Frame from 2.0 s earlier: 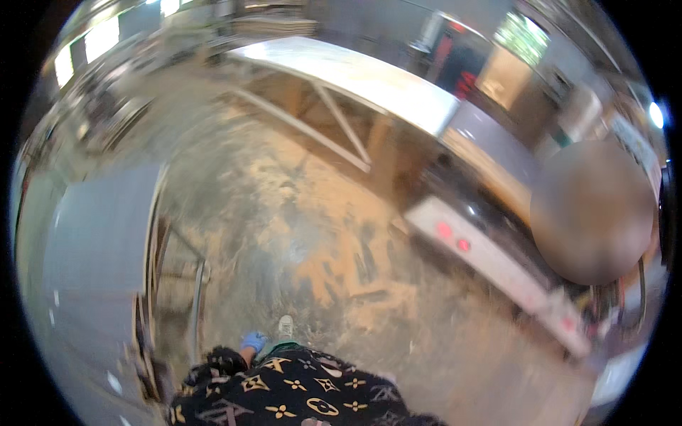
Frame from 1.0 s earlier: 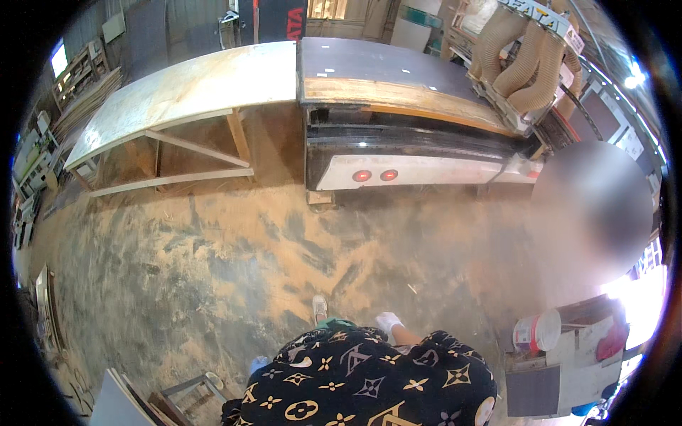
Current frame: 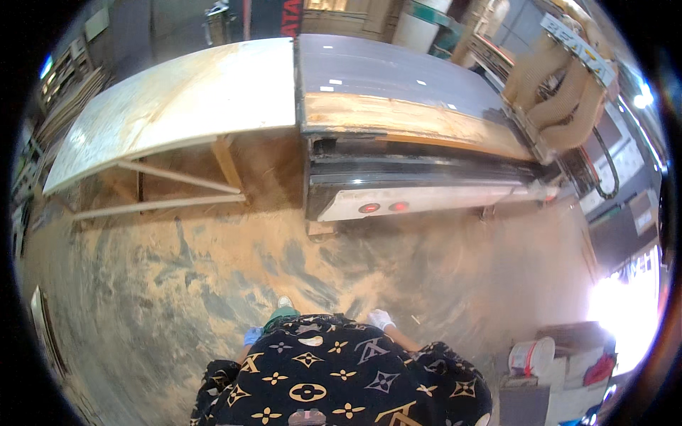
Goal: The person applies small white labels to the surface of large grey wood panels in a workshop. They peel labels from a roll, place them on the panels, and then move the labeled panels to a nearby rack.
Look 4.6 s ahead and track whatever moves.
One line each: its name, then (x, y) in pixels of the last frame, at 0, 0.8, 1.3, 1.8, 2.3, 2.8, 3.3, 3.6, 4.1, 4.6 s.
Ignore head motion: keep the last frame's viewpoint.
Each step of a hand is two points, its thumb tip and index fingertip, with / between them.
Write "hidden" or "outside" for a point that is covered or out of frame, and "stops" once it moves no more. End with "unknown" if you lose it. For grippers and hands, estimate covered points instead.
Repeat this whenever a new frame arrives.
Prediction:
narrow grey wood panel strip with white label: (382, 95) (382, 95) (382, 95) (374, 100) (374, 98) (374, 95) (369, 108) (394, 140) (395, 332) (386, 425)
left hand: (263, 328)/(260, 330) (268, 194)/(269, 197) (300, 130)/(294, 129) (310, 98)/(301, 97) (315, 94)/(296, 94) (317, 82)/(320, 88) (300, 98)/(302, 105) (310, 114)/(316, 121) (359, 235)/(359, 246) (408, 305)/(396, 317)
right hand: (366, 314)/(368, 316) (379, 228)/(378, 230) (343, 111)/(344, 107) (306, 98)/(307, 98) (307, 95)/(308, 93) (330, 78)/(330, 74) (346, 89)/(340, 91) (365, 113)/(366, 117) (388, 295)/(390, 292) (402, 370)/(401, 375)

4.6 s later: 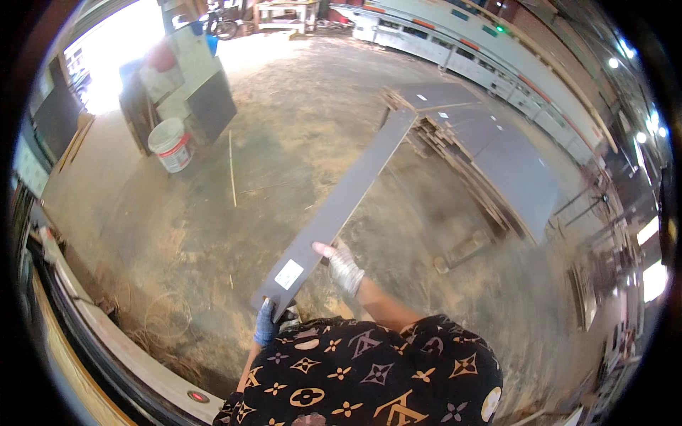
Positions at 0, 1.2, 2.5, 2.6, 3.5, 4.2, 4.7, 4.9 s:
narrow grey wood panel strip with white label: (346, 197) (453, 96) hidden hidden hidden hidden hidden hidden
left hand: (266, 303)/(280, 297) (287, 243)/(284, 246) (285, 279)/(286, 288) (271, 275)/(272, 283) (308, 261)/(311, 262) (321, 244)/(324, 247) (337, 258)/(339, 262) (342, 264)/(344, 267)
right hand: (315, 247)/(315, 240) (443, 106)/(455, 113) (301, 183)/(299, 184) (292, 182)/(290, 183) (241, 190)/(240, 191) (253, 237)/(251, 239) (258, 233)/(256, 235) (259, 216)/(257, 217)

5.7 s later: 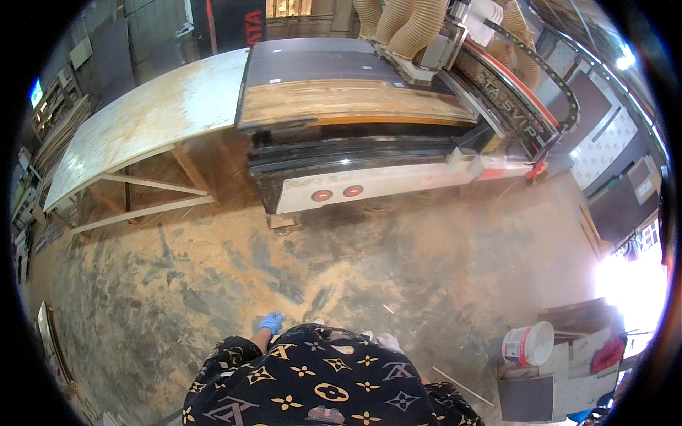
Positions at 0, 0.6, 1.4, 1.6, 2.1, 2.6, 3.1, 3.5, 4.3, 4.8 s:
left hand: (285, 315)/(283, 320) (281, 323)/(279, 325) (287, 317)/(284, 318) (287, 322)/(284, 323) (277, 329)/(275, 333) (281, 322)/(279, 324) (281, 326)/(279, 326) stops
right hand: (376, 337)/(376, 337) (376, 339)/(376, 339) (351, 307)/(353, 309) (348, 308)/(350, 310) (369, 338)/(370, 335) (371, 348)/(372, 346) stops

